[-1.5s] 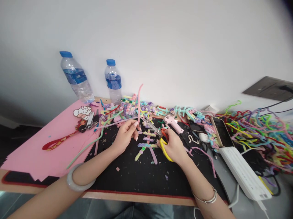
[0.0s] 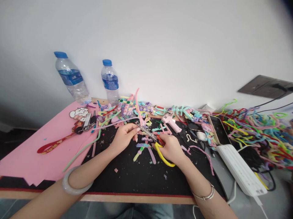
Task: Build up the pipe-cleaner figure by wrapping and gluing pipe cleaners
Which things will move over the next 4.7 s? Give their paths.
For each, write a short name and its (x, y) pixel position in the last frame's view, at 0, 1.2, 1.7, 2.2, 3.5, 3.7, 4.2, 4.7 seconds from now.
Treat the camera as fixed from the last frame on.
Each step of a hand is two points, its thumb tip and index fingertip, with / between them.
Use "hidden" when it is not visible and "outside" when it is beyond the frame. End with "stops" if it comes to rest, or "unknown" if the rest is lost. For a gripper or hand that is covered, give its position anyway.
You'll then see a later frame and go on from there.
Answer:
scissors with red and yellow handles: (157, 141) (161, 131) stops
pink hot glue gun: (170, 122) (173, 116) (182, 124) (156, 147) (154, 148) (154, 148) (153, 151) (154, 155)
left hand: (140, 128)/(141, 133) (143, 129)/(142, 131) (141, 127)/(140, 129) (144, 130)/(142, 133) (144, 132)/(143, 134) (144, 132)/(143, 134) stops
right hand: (153, 144)/(165, 146) (176, 122)/(176, 115) (175, 130)/(175, 129) (159, 156)/(159, 156) (157, 155)/(163, 156) (157, 155)/(161, 156) (157, 157)/(161, 158) (160, 159)/(166, 159)

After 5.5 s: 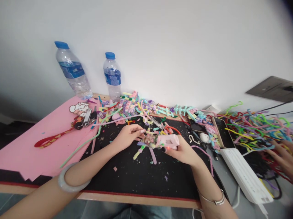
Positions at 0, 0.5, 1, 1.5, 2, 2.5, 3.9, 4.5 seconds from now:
pink hot glue gun: (164, 141) (177, 120) (175, 122) stops
short pink pipe cleaner snippet: (143, 131) (140, 125) (144, 130) (149, 139) (149, 139) hidden hidden hidden
left hand: (146, 131)/(144, 134) (141, 123)/(141, 124) (144, 129)/(146, 132) (147, 138)/(151, 141) (147, 136)/(150, 140) (145, 131)/(145, 138) (146, 133)/(145, 141) (145, 133)/(143, 141)
right hand: (163, 149)/(165, 150) (177, 127)/(178, 117) (179, 127)/(179, 118) (157, 139)/(152, 138) (154, 141)/(151, 143) (145, 152)/(142, 156) (141, 151)/(139, 154) (144, 152)/(140, 153)

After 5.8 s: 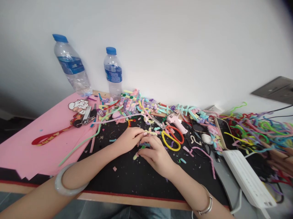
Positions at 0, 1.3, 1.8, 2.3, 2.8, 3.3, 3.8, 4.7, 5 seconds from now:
pink hot glue gun: (176, 122) (176, 122) (176, 122) (177, 122) (197, 116) (177, 142) (170, 144) stops
left hand: (146, 133)/(142, 142) (146, 132)/(146, 139) (142, 127)/(144, 127) (143, 128)/(145, 127) (145, 134)/(146, 133) (145, 142)/(145, 141) stops
right hand: (141, 153)/(137, 155) (161, 137)/(155, 132) (180, 128)/(182, 121) (177, 127)/(180, 119) (190, 121)/(194, 117) (177, 150)/(175, 146) (171, 151)/(171, 152) (170, 152)/(172, 153) (171, 152)/(174, 154)

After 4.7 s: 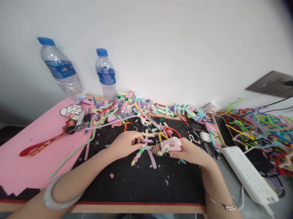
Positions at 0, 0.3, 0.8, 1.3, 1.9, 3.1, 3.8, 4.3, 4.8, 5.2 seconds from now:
pink hot glue gun: (168, 145) (168, 145) (175, 139) (180, 122) (177, 123) stops
short lilac pipe cleaner snippet: (186, 149) (186, 149) (186, 149) (186, 149) (186, 149) (185, 147) (148, 144) (147, 143) (149, 144) (151, 141)
left hand: (143, 144)/(143, 144) (143, 144)/(142, 144) (143, 144)/(143, 144) (144, 144)/(142, 145) (143, 141)/(142, 144) (142, 138)/(142, 142) (145, 144)/(147, 144) (144, 141)/(142, 147) (145, 145)/(144, 152) (147, 142)/(143, 150)
right hand: (169, 153)/(170, 155) (170, 153)/(173, 156) (173, 146)/(170, 142) (182, 130)/(182, 120) (190, 123)/(186, 120) (187, 145)/(185, 146) (151, 143)/(149, 141) (151, 142)/(154, 139) (154, 142)/(160, 152) (158, 140)/(155, 145)

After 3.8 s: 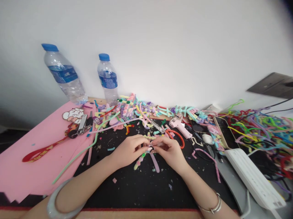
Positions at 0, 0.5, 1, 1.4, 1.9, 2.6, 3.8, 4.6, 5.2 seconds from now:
left hand: (148, 147)/(149, 147) (147, 144)/(145, 151) (148, 148)/(147, 155) (150, 146)/(146, 153) (147, 146)/(150, 148) (144, 144)/(145, 150) (149, 144)/(146, 153) (148, 144)/(146, 152) (149, 146)/(148, 152)
right hand: (153, 146)/(152, 145) (154, 146)/(156, 143) (156, 145)/(163, 155) (161, 144)/(157, 148) (158, 144)/(153, 146) (154, 147)/(152, 151) (153, 145)/(153, 155) (156, 145)/(159, 156) (157, 145)/(160, 156)

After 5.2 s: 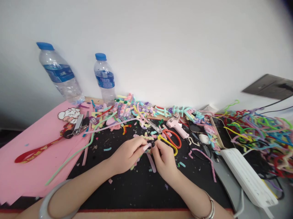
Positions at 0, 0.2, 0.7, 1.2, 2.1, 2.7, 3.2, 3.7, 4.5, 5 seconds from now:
left hand: (145, 146)/(145, 152) (145, 146)/(144, 152) (144, 147)/(144, 152) (147, 147)/(146, 156) (147, 147)/(145, 153) (150, 152)/(149, 156) (150, 153)/(145, 159) (146, 148)/(141, 154) (149, 152)/(143, 157) (148, 146)/(147, 152)
right hand: (153, 145)/(156, 155) (153, 146)/(157, 156) (152, 147)/(155, 157) (150, 146)/(152, 160) (154, 143)/(156, 155) (155, 144)/(155, 153) (153, 147)/(156, 156) (150, 149)/(154, 158) (149, 148)/(152, 160) (152, 144)/(154, 156)

